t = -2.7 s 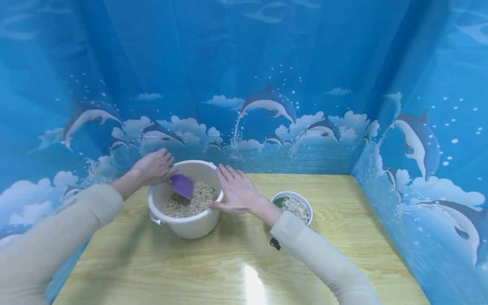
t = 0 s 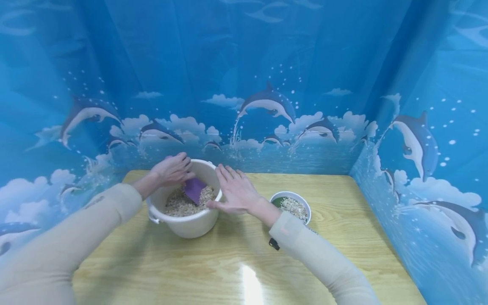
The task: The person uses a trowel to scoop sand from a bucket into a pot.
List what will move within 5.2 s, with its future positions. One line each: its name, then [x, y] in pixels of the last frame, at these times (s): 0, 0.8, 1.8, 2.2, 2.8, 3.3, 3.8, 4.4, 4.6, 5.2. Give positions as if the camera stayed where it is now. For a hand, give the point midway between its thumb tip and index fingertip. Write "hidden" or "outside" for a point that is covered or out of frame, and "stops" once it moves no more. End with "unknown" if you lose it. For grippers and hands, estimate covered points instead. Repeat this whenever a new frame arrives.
purple plastic trowel: [191, 187] [194, 190] [194, 191] [194, 191] [194, 195] [195, 197] stops
left hand: [185, 179] [185, 176] [189, 183] [188, 182] [190, 186] [190, 192] stops

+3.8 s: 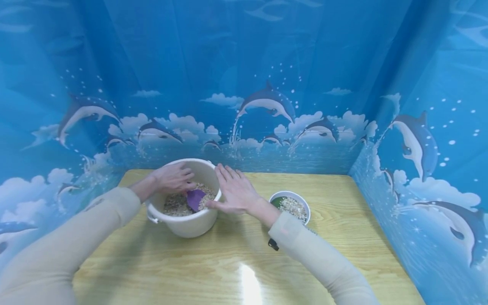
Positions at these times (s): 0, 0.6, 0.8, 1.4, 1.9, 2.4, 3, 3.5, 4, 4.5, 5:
purple plastic trowel: [193, 197] [193, 197] [194, 197] [194, 198] [194, 199] [194, 199] [193, 198] [192, 195] [192, 194] [189, 190] [187, 188]
left hand: [188, 192] [188, 192] [188, 192] [188, 194] [188, 194] [188, 194] [187, 193] [185, 191] [184, 188] [178, 184] [175, 182]

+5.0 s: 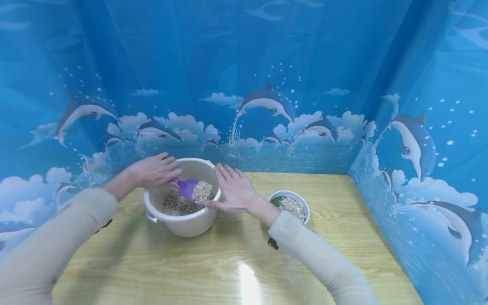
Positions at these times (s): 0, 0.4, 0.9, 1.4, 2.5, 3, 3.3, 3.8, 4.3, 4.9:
purple plastic trowel: [186, 187] [186, 186] [185, 184] [185, 184] [193, 179] [201, 179] [208, 179] [220, 178] [233, 181] [249, 184]
left hand: [174, 181] [173, 180] [173, 180] [173, 180] [181, 175] [189, 174] [195, 174] [208, 173] [221, 175] [238, 178]

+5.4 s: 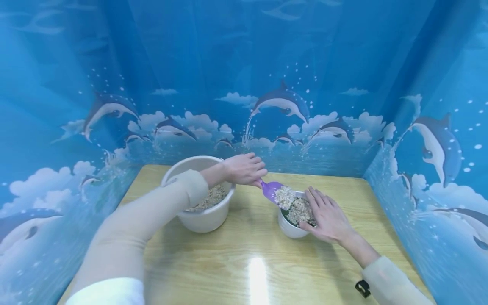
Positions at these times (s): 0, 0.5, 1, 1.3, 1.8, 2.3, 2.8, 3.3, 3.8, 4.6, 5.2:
purple plastic trowel: [270, 190] [273, 190] [273, 191] [272, 191] [272, 191] [271, 193] [272, 192] [271, 191] [272, 189] [274, 189] [280, 186]
left hand: [260, 182] [264, 183] [265, 185] [265, 185] [265, 185] [265, 186] [265, 185] [265, 184] [266, 183] [267, 181] [273, 179]

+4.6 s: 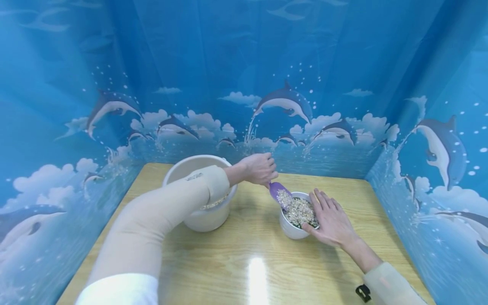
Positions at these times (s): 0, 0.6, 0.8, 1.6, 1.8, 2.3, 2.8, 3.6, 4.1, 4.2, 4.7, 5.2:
purple plastic trowel: [276, 189] [282, 186] [284, 185] [285, 186] [283, 186] [281, 189] [274, 186] [259, 179] [252, 177] [248, 175] [231, 175] [214, 176]
left hand: [269, 181] [275, 179] [276, 178] [277, 177] [275, 177] [270, 179] [261, 176] [245, 171] [236, 169] [233, 168] [215, 169] [198, 169]

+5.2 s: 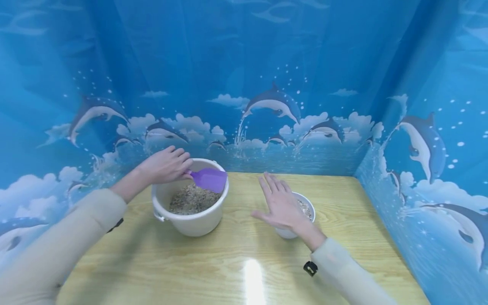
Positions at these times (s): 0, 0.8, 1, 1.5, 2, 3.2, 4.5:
purple plastic trowel: [204, 179] [195, 184] [193, 187] [191, 188] [188, 188] [185, 188] [191, 194]
left hand: [188, 172] [180, 177] [180, 179] [180, 180] [178, 179] [177, 179] [187, 185]
right hand: [254, 193] [227, 190] [223, 188] [218, 184] stops

